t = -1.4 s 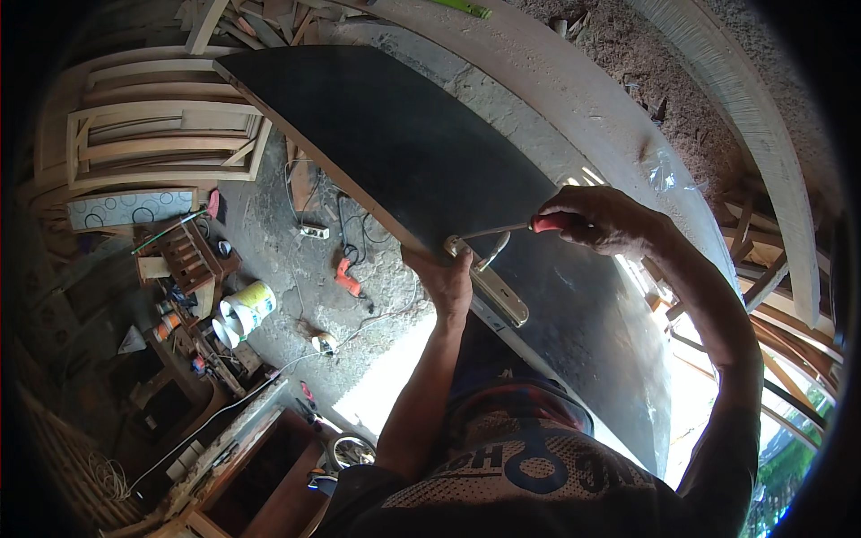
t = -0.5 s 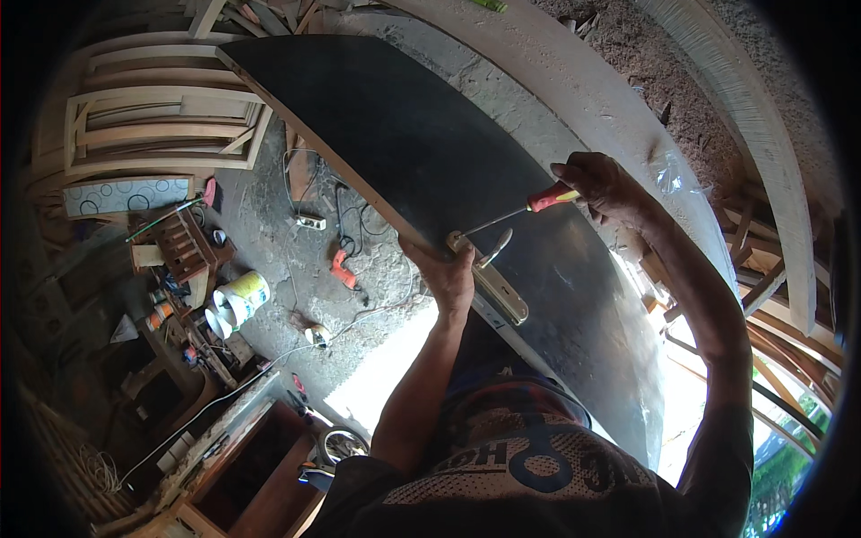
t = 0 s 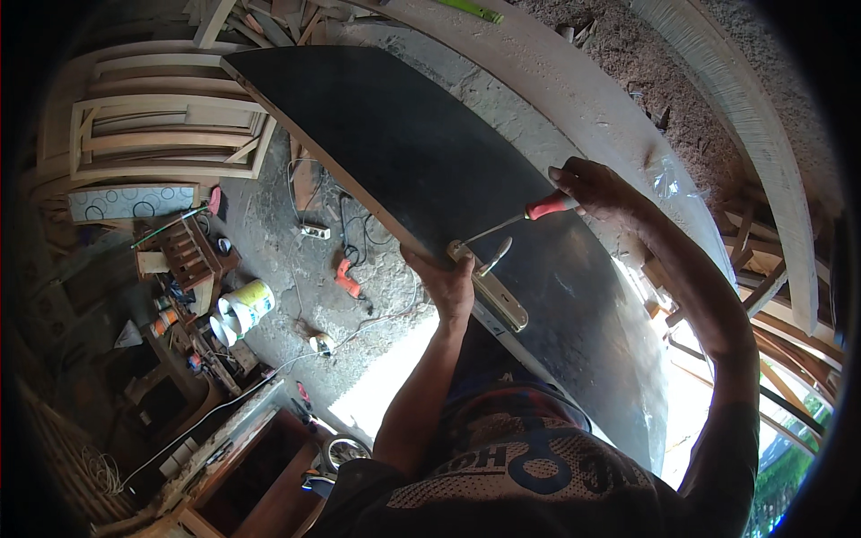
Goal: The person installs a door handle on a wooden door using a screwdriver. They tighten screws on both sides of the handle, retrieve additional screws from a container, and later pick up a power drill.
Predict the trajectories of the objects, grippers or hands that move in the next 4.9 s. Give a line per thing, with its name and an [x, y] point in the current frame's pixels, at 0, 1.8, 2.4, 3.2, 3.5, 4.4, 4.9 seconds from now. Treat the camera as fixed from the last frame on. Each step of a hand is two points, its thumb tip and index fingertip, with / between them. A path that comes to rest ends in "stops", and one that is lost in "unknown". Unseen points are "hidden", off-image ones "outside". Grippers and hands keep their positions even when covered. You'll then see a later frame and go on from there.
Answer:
dark wooden door with handle: [453, 192] [452, 192] [450, 188] [440, 179] stops
right hand: [548, 180]/[563, 184] [556, 198]/[559, 179] [551, 199]/[561, 184] [541, 216]/[537, 211] [548, 228]/[541, 215] [545, 215]/[530, 207] [542, 220]/[527, 206]

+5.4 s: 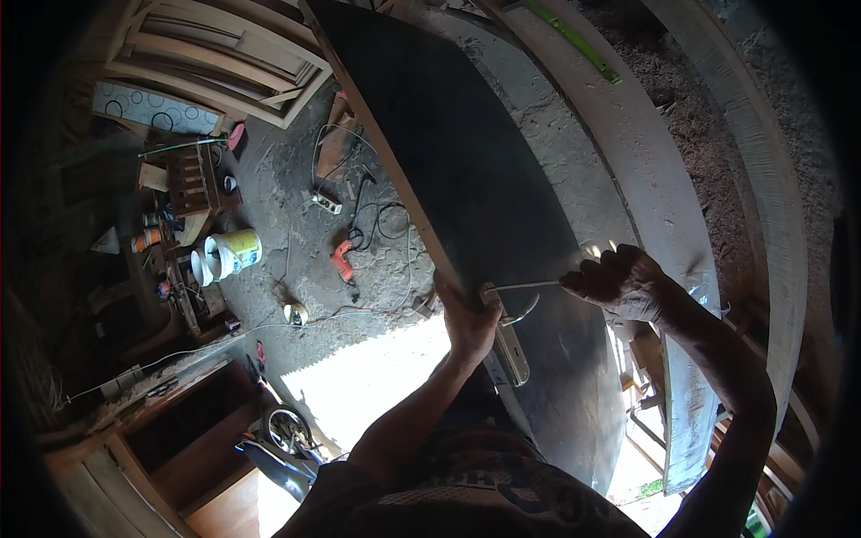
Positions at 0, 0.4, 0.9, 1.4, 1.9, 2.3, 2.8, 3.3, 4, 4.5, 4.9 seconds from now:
red-handled screwdriver: [558, 282] [566, 281] [563, 283] [562, 280] [569, 289] [614, 331] [662, 327] [661, 323] [670, 301] [602, 259] [614, 251]
dark wooden door with handle: [494, 208] [493, 207] [495, 209] [500, 208] [506, 213] [521, 209] [572, 192] [566, 188] [542, 209] [484, 209] [484, 209]
left hand: [499, 303]/[444, 265] [499, 301]/[443, 262] [496, 297]/[441, 263] [498, 298]/[441, 260] [505, 293]/[449, 257] [505, 286]/[515, 261] [590, 282]/[587, 273] [590, 281]/[588, 276] [600, 272]/[588, 245] [459, 374]/[458, 374] [468, 400]/[473, 397]
right hand: [583, 296]/[575, 279] [582, 286]/[581, 278] [590, 290]/[575, 275] [584, 283]/[570, 275] [582, 290]/[573, 282] [605, 361]/[604, 357] [634, 354]/[652, 340] [639, 350]/[650, 343] [650, 333]/[668, 320] [618, 305]/[625, 277] [624, 272]/[625, 261]

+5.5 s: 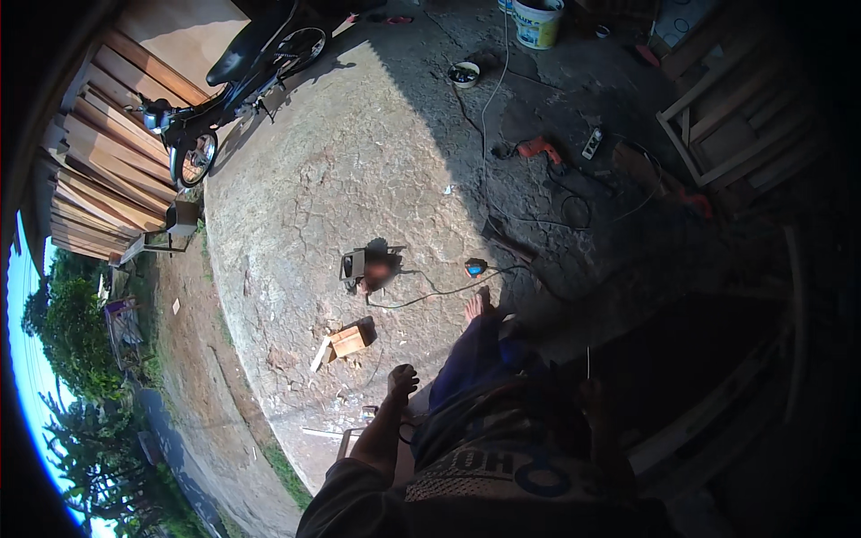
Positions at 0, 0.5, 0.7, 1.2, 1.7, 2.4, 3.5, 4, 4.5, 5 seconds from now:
red-handled screwdriver: [588, 377] [580, 381] hidden hidden hidden [617, 304] [523, 275] [498, 271] stops
left hand: [419, 363]/[420, 363] [400, 348]/[402, 349] [377, 336]/[380, 337] [382, 324]/[384, 324] [442, 316]/[439, 318] [535, 253]/[534, 256] [634, 273]/[611, 268] [640, 250]/[618, 244] [648, 255]/[624, 246] [647, 259]/[625, 250]
right hand: [586, 382]/[589, 379] [566, 387]/[571, 383] [547, 386]/[552, 382] [553, 382]/[559, 379] [600, 353]/[602, 353] [643, 273]/[641, 283] [550, 260]/[544, 253] [662, 203]/[665, 205] [667, 189]/[666, 183] [703, 200]/[707, 193]

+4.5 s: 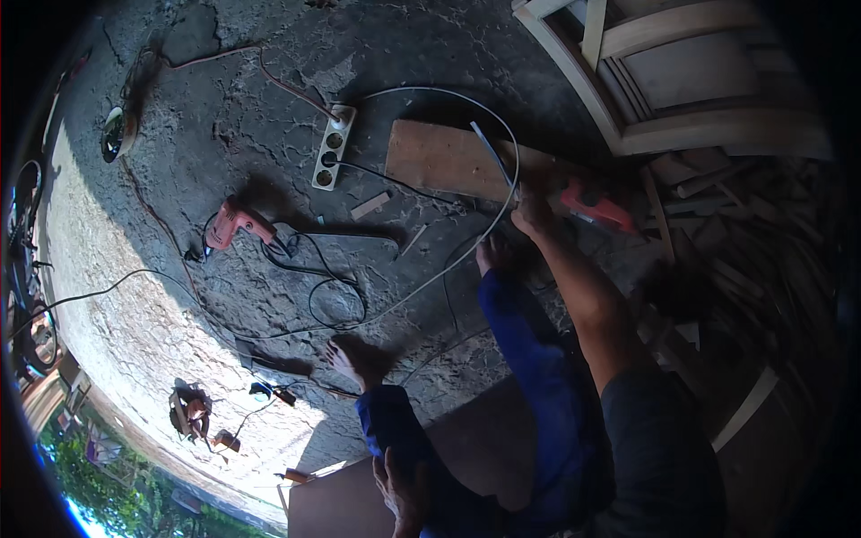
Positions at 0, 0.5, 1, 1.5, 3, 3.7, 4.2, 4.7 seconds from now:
red electric planer: [595, 207] [582, 203] [593, 199] [582, 205] outside outside outside [300, 496]
left hand: [425, 468]/[387, 451] [427, 466]/[391, 451] [434, 461]/[397, 447] [428, 459]/[394, 445] outside outside outside [300, 527]/[308, 516]
right hand: [512, 201]/[512, 183] [595, 208]/[606, 188] [567, 233]/[561, 206] [608, 233]/[607, 209] [428, 529]/[419, 506] [542, 476]/[545, 452] [394, 321]/[405, 306] [336, 175]/[342, 163]

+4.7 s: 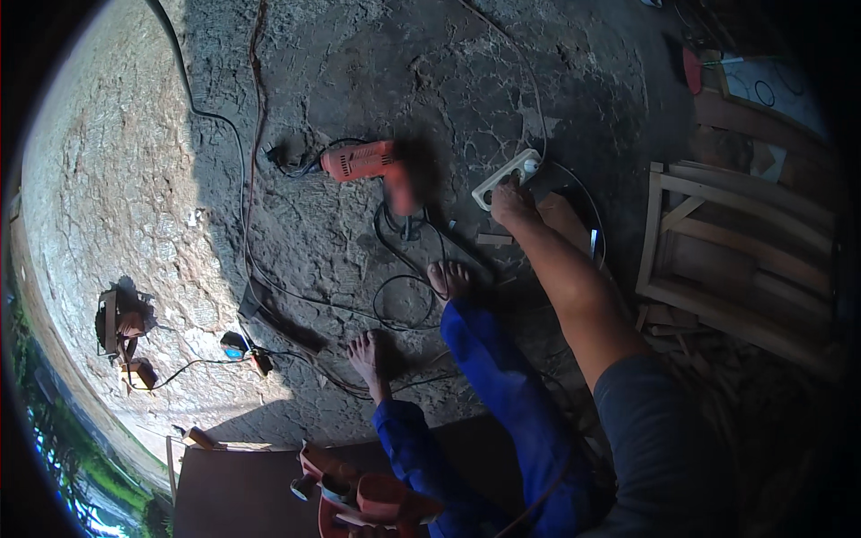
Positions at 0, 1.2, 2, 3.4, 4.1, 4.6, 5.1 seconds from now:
red electric planer: [366, 498] [387, 458] [397, 469] hidden outside outside hidden
white power strip: [506, 179] [498, 184] [467, 169] stops
left hand: [347, 532]/[356, 519] [386, 511]/[393, 495] [394, 507]/[402, 496] unknown
right hand: [501, 199]/[505, 191] [527, 180]/[527, 177] [500, 183]/[501, 177] [370, 470]/[333, 451] outside outside outside

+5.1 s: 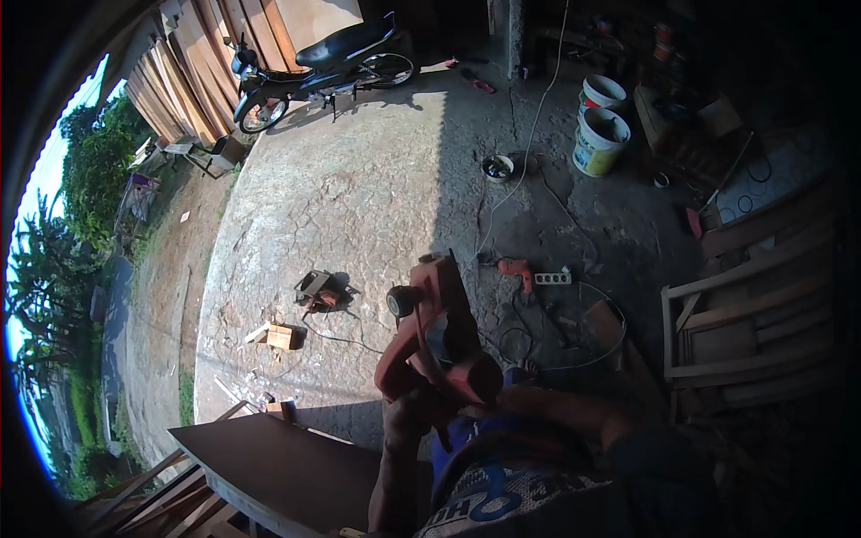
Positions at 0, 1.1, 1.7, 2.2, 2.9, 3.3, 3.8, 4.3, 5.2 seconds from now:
red electric planer: [437, 336] [356, 411] [247, 317] [285, 187] [302, 136] [299, 69] [322, 73] [367, 32] [438, 5]
left hand: [421, 392]/[425, 388] [357, 444]/[354, 430] [234, 356]/[246, 357] [285, 223]/[284, 215] [290, 151]/[292, 153] [277, 80]/[283, 83] [310, 80]/[317, 81] [340, 31]/[346, 31] [423, 10]/[427, 10]
right hand: [446, 408]/[443, 407] [422, 356]/[436, 342] [356, 400]/[363, 408] [333, 203]/[333, 212] [356, 98]/[366, 104] [323, 152]/[329, 156] [375, 52]/[383, 50] [364, 90]/[367, 95] [418, 23]/[419, 28]

